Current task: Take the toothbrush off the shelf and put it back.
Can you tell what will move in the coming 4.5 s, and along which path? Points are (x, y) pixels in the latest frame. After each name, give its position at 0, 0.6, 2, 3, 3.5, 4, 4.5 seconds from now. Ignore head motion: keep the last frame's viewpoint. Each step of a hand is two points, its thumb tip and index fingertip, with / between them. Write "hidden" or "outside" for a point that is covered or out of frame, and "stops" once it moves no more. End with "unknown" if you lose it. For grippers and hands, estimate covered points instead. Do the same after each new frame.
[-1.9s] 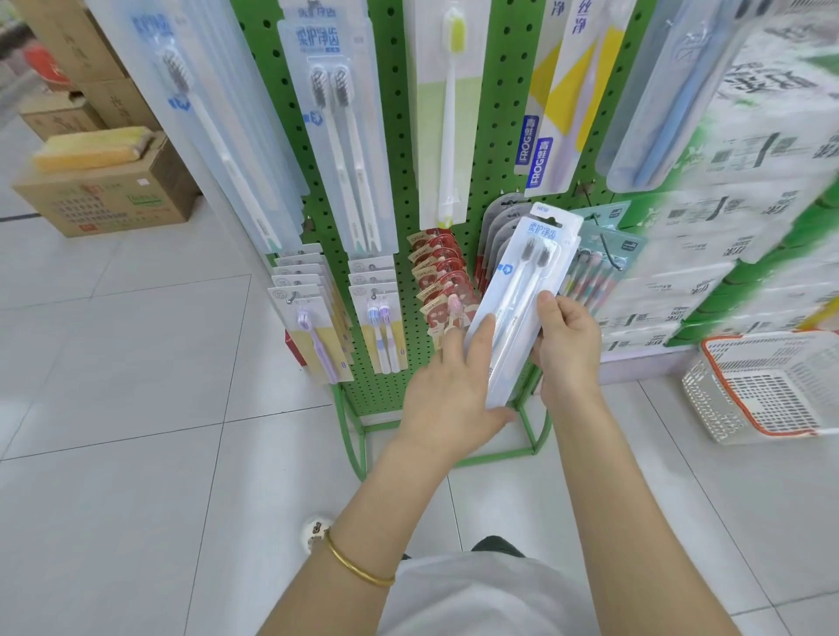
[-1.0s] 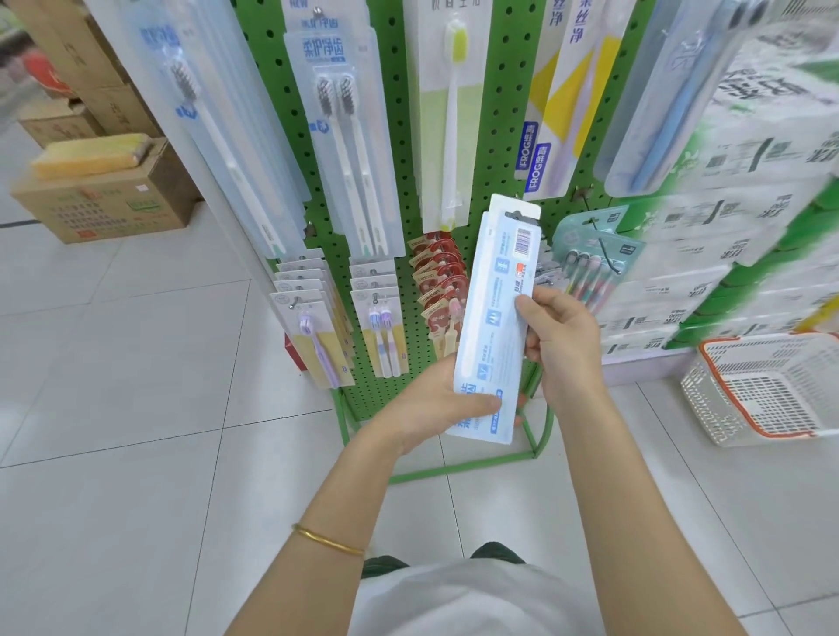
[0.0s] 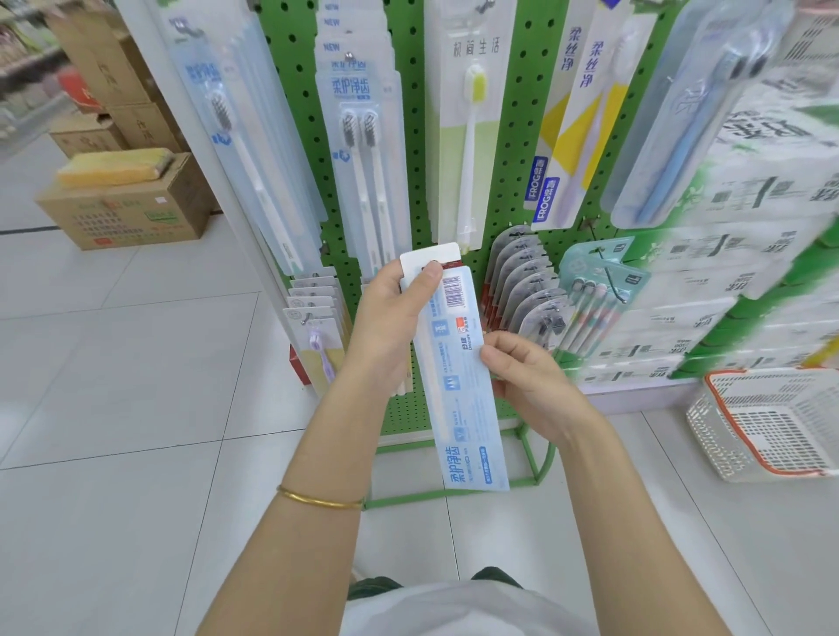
blue twin toothbrush pack: (455, 367) (419, 263) (366, 166) (363, 149) (363, 149) (365, 148) (371, 157)
blue twin toothbrush pack: hidden hidden hidden hidden hidden (407, 127) (424, 126)
left hand: (438, 263)/(444, 267) (374, 177)/(378, 171) (360, 164)/(320, 102) (352, 146)/(326, 70) (349, 140)/(331, 71) (358, 153)/(344, 80) (375, 172)/(363, 106)
right hand: (469, 354)/(465, 360) (390, 294)/(418, 255) (358, 184)/(397, 185) outside outside outside (467, 35)/outside

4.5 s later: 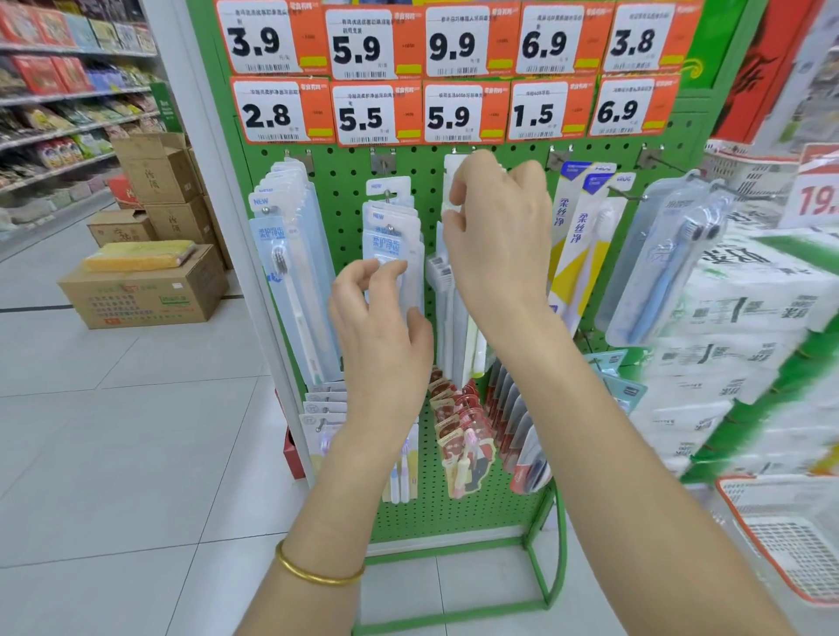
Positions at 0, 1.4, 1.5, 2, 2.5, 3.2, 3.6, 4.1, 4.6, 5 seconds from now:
blue twin toothbrush pack: (448, 282) (522, 477) (531, 471) (550, 448) (522, 436) (505, 486) (492, 480) (444, 394) (401, 318) (393, 301)
left hand: (405, 312)/(398, 263) (529, 433)/(497, 398) (541, 455)/(502, 404) (572, 567)/(532, 445) (512, 536)/(512, 454) (485, 406)/(481, 409) (472, 385)/(483, 392) (419, 317)/(421, 306) (368, 279)/(355, 251) (375, 278)/(357, 242)
right hand: (484, 220)/(466, 196) (533, 444)/(537, 470) (545, 441)/(549, 456) (563, 429)/(554, 440) (533, 448)/(530, 439) (519, 493)/(520, 480) (515, 476)/(487, 473) (425, 419)/(437, 372) (366, 330)/(423, 313) (369, 313)/(420, 305)

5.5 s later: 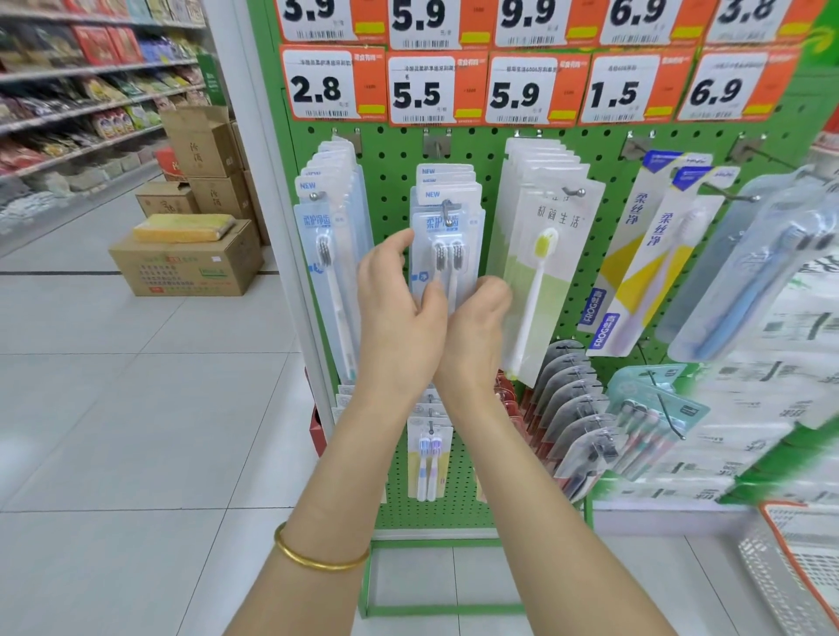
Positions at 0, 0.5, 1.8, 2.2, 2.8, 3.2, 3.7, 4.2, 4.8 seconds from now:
blue twin toothbrush pack: hidden hidden hidden hidden (492, 264) (501, 270) (527, 372) (538, 482) (576, 496)
left hand: (430, 279)/(409, 228) (432, 284)/(415, 233) (431, 242)/(433, 183) (438, 248)/(444, 193) (441, 260)/(450, 206) (443, 262)/(450, 205) (481, 308)/(478, 255) (548, 410)/(546, 413) (583, 472)/(560, 453)
right hand: (432, 284)/(468, 290) (431, 307)/(473, 297) (458, 146)/(444, 152) (474, 144)/(459, 152) (526, 138)/(504, 109) (547, 196)/(530, 170) (555, 282)/(579, 285) (609, 396)/(604, 400) (601, 457)/(601, 478)

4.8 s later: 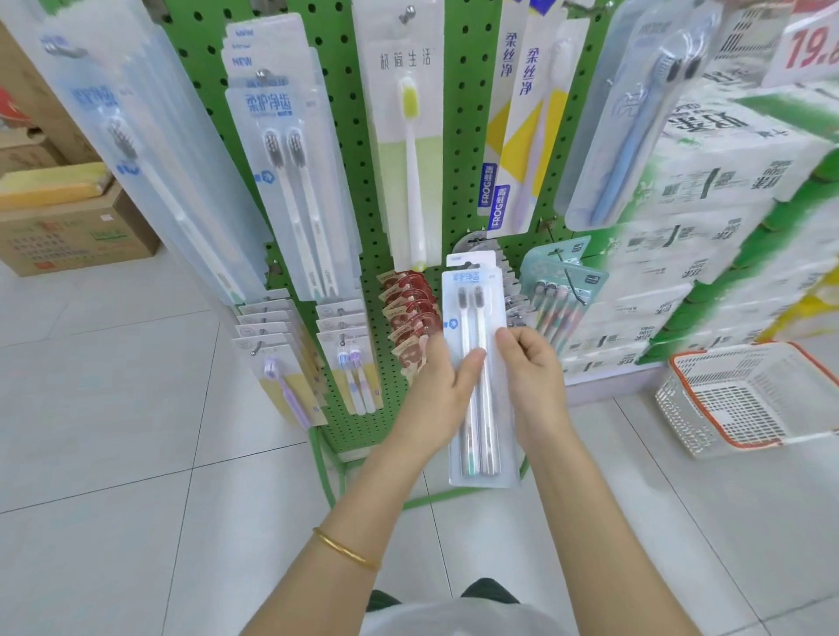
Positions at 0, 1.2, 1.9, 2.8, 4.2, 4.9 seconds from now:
blue twin toothbrush pack: (478, 370) (469, 354) (456, 376) (397, 307) (318, 176) (325, 190)
left hand: (481, 346)/(464, 335) (467, 449)/(478, 370) (434, 290)/(430, 291) (321, 200)/(333, 182) (259, 171)/(210, 107) (276, 182)/(234, 119)
right hand: (499, 329)/(499, 348) (488, 344)/(493, 339) (468, 367)/(465, 360) (359, 338)/(369, 278) (289, 181)/(318, 161) (314, 193)/(342, 154)

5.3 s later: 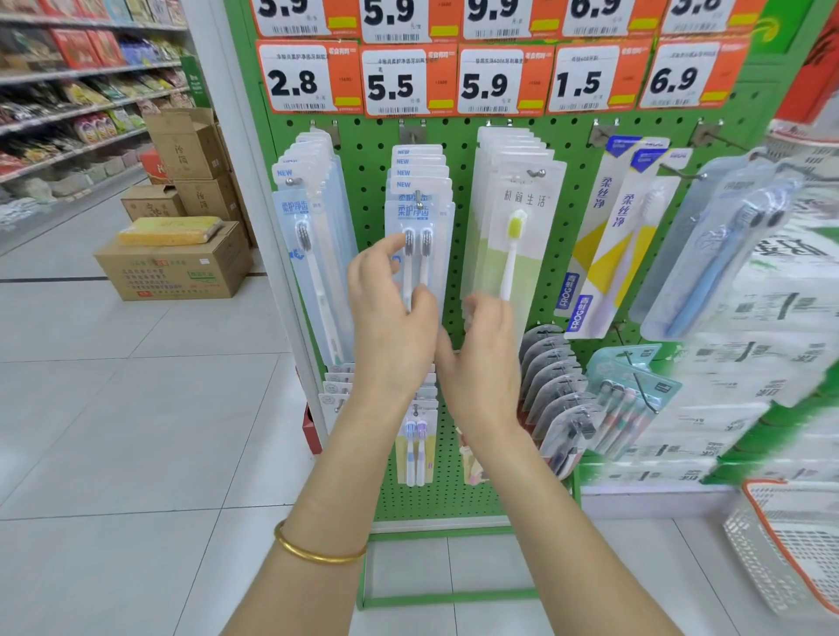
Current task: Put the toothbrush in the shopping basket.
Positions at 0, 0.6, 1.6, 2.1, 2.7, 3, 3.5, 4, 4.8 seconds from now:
lime-bristled toothbrush pack: (510, 260) (505, 263) (542, 348) (551, 476) (613, 489) (623, 483) (625, 467) (604, 476) (585, 467)
left hand: (412, 286)/(403, 234) (461, 291)/(468, 251) (503, 293)/(516, 293) (532, 381)/(531, 405) (640, 504)/(600, 462) (663, 530)/(602, 445) (656, 591)/(623, 467) (620, 526)/(624, 513) (573, 372)/(581, 377)
right hand: (441, 322)/(468, 294) (537, 248)/(527, 246) (576, 311)/(563, 320) (571, 445)/(563, 467) (628, 457)/(640, 479) (640, 454)/(651, 477) (634, 442)/(624, 449) (626, 456)/(623, 449) (604, 449)/(594, 441)

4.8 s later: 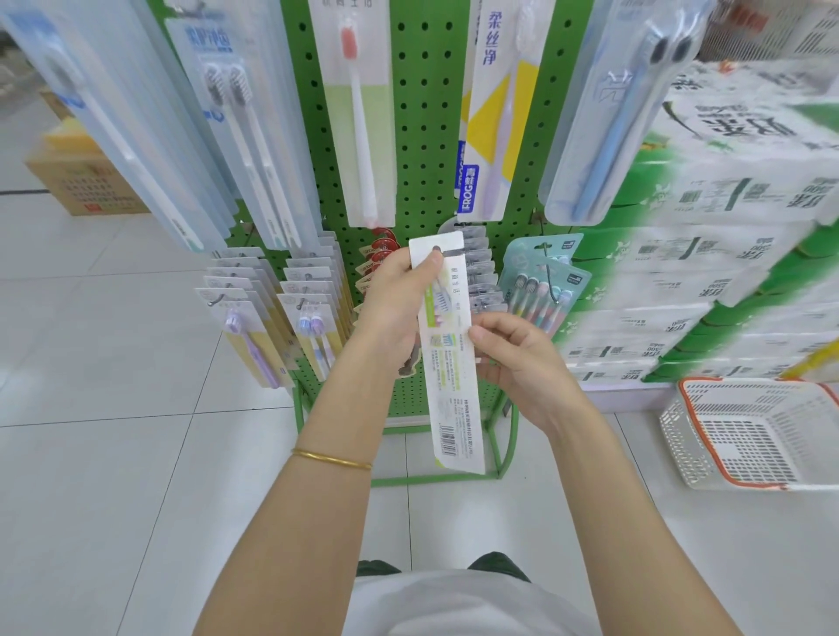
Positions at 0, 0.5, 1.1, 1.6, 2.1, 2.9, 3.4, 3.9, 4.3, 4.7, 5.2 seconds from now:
lime-bristled toothbrush pack: (448, 351) (438, 253) (378, 109) (360, 106) (356, 113) (349, 98) (350, 93) (351, 110) stops
pink-bristled toothbrush pack: (357, 102) (357, 102) hidden hidden hidden hidden hidden (405, 100) (439, 180) (471, 319) (474, 365)
left hand: (439, 253)/(448, 258) (395, 146)/(416, 154) (363, 57)/(344, 28) (339, 49)/(322, 26) (331, 57)/(317, 29) (347, 60)/(329, 28) (353, 73)/(280, 2) (356, 84)/(306, 7) (405, 150)/(385, 107) (480, 241)/(481, 246) (462, 266)/(464, 286)
right hand: (463, 332)/(458, 326) (401, 274)/(422, 243) (337, 144)/(404, 132) (324, 151)/(382, 124) (321, 158)/(375, 118) outside outside outside (479, 57)/(474, 55) (519, 211)/(520, 204) (494, 336)/(486, 345)

